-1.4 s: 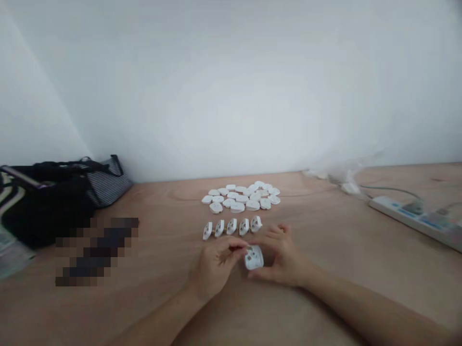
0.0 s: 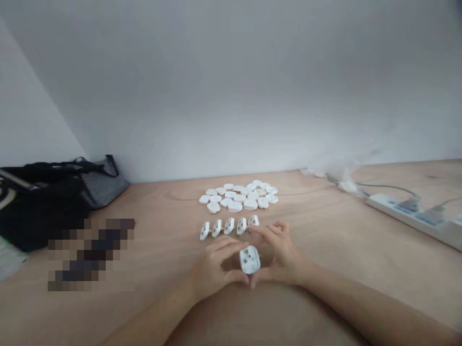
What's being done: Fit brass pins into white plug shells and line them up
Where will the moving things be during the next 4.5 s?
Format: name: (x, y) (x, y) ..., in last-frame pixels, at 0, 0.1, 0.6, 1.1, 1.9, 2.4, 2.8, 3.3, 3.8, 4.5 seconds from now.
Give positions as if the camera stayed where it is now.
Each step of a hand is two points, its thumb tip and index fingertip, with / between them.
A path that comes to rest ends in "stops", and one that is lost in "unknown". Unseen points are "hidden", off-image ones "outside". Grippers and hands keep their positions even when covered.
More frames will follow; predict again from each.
white plug shell: (250, 259) (249, 260) (242, 247) (247, 253) (249, 251) (262, 225) (264, 223) stops
left hand: (251, 283)/(252, 247) (251, 279)/(251, 247) (242, 259)/(240, 237) (250, 268)/(247, 244) (251, 265)/(247, 241) (251, 266)/(244, 241) (252, 296)/(257, 255) (240, 283)/(247, 255) (234, 281)/(241, 256) (147, 220)/(132, 217)
right hand: (249, 289)/(249, 229) (248, 289)/(247, 230) (255, 261)/(254, 261) (258, 244)/(258, 248) (256, 269)/(251, 233) (262, 239)/(259, 219) unknown

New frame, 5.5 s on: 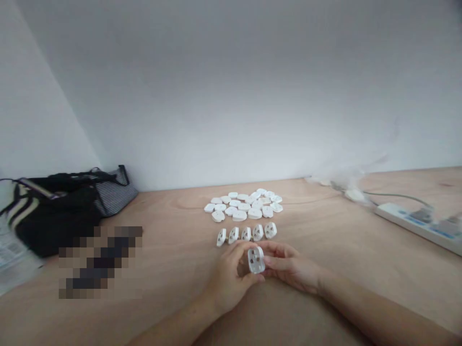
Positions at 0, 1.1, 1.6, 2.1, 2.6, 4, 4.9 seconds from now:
white plug shell: (256, 259) (245, 254) (198, 243) (206, 243) stops
white plug shell: (222, 237) (222, 237) (222, 237) (222, 237) (221, 238) (219, 243) (214, 245)
left hand: (264, 278)/(259, 250) (246, 268)/(242, 247) (204, 248)/(200, 233) (214, 251)/(213, 231) (224, 247)/(227, 228) (222, 252)/(216, 237) (220, 255)/(214, 238)
right hand: (264, 260)/(251, 250) (263, 253)/(262, 253) stops

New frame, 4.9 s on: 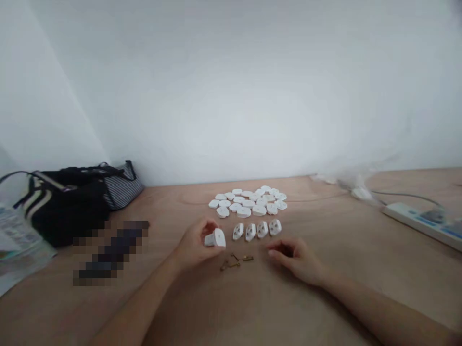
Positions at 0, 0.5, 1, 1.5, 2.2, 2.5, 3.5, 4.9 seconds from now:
white plug shell: (238, 232) (238, 232) (238, 232) (237, 238) (266, 260) (262, 255) (240, 231) (241, 234)
white plug shell: (250, 232) (250, 232) (250, 232) (250, 232) (250, 232) (250, 232) (250, 232) (281, 246)
left hand: (225, 249)/(220, 233) (229, 242)/(229, 223) (237, 242)/(237, 219) (243, 248)/(244, 230) (271, 276)/(269, 256) (267, 270)/(267, 257) (252, 246)/(253, 217) (249, 270)/(248, 249)
right hand: (270, 253)/(267, 251) (271, 254)/(266, 253) (271, 255)/(267, 253) (273, 250)/(269, 250) (274, 249)/(268, 247) (275, 247)/(269, 245) (276, 250)/(270, 248) (278, 253)/(271, 239)

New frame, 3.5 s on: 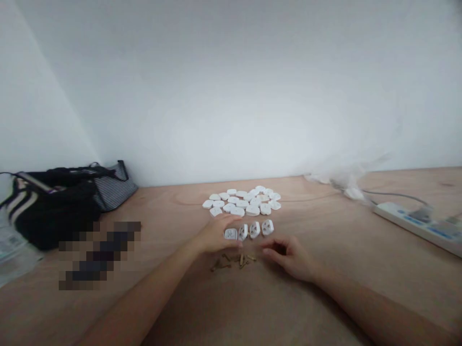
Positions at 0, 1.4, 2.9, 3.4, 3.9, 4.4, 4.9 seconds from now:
white plug shell: (243, 232) (271, 248) (247, 235) stops
white plug shell: (255, 230) (255, 230) (254, 230) (275, 227) (270, 253) stops
left hand: (243, 248)/(244, 218) (238, 272)/(238, 251) unknown
right hand: (266, 252)/(260, 250) (268, 256)/(262, 241) (252, 242)/(246, 222) (273, 236)/(273, 222) (274, 271)/(263, 241) (278, 267)/(280, 252) (276, 268)/(286, 261)

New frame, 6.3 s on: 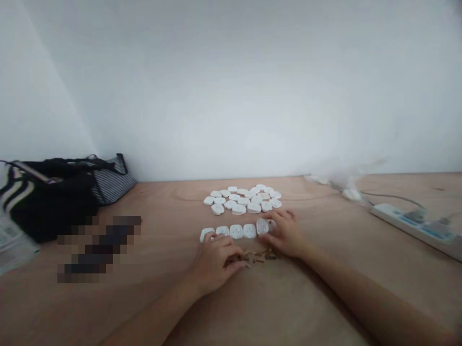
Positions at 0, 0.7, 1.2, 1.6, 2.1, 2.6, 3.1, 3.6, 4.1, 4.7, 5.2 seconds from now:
white plug shell: (270, 224) (271, 225) (281, 222) (268, 249) (284, 222) stops
white plug shell: (206, 235) (206, 235) (206, 235) (206, 235) (206, 235) (206, 235) (206, 235) (206, 235) (206, 235) (220, 228) (248, 249)
brass pin: hidden hidden hidden hidden (255, 272) (255, 272) (255, 272) (257, 270) (257, 261) hidden hidden
left hand: (246, 263)/(244, 261) (234, 251)/(234, 234) (239, 252)/(237, 233) (237, 251)/(236, 231) (239, 255)/(235, 231) (246, 273)/(239, 233) (249, 263)/(245, 230) (260, 310)/(267, 257) (232, 241)/(230, 219) (226, 239)/(223, 213) (252, 270)/(249, 230)
right hand: (263, 237)/(262, 220) (268, 234)/(269, 221) (276, 231)/(277, 217) (267, 265)/(264, 242) (282, 226)/(280, 216) (272, 256)/(265, 222) (261, 266)/(257, 228) (264, 264)/(259, 226) (266, 260)/(260, 223) (258, 265)/(250, 237) (249, 271)/(244, 240)

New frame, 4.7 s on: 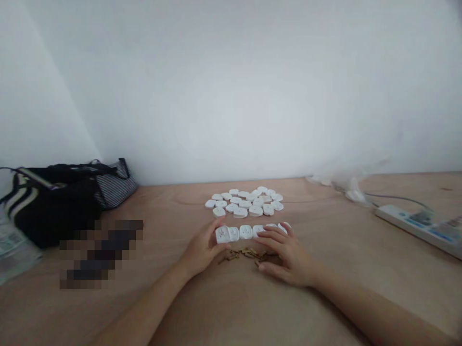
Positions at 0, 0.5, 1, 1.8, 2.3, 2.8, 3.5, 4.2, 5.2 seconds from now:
white plug shell: (222, 235) (252, 256) (259, 251) (259, 256) (261, 253) (261, 250) (261, 250) (264, 254) (260, 261)
left hand: (229, 244)/(225, 218) (256, 277)/(252, 235) (239, 258)/(237, 259) (245, 251)/(252, 248) (248, 255)/(252, 246) (247, 250)/(251, 241) (226, 253)/(224, 251) (224, 239)/(232, 232) (253, 257)/(255, 253)
right hand: (262, 271)/(253, 242) (253, 277)/(247, 245) (262, 264)/(259, 244) (257, 274)/(254, 245) (256, 274)/(254, 245) (257, 269)/(257, 241) (260, 264)/(261, 239) (263, 268)/(263, 247) (259, 284)/(255, 254)

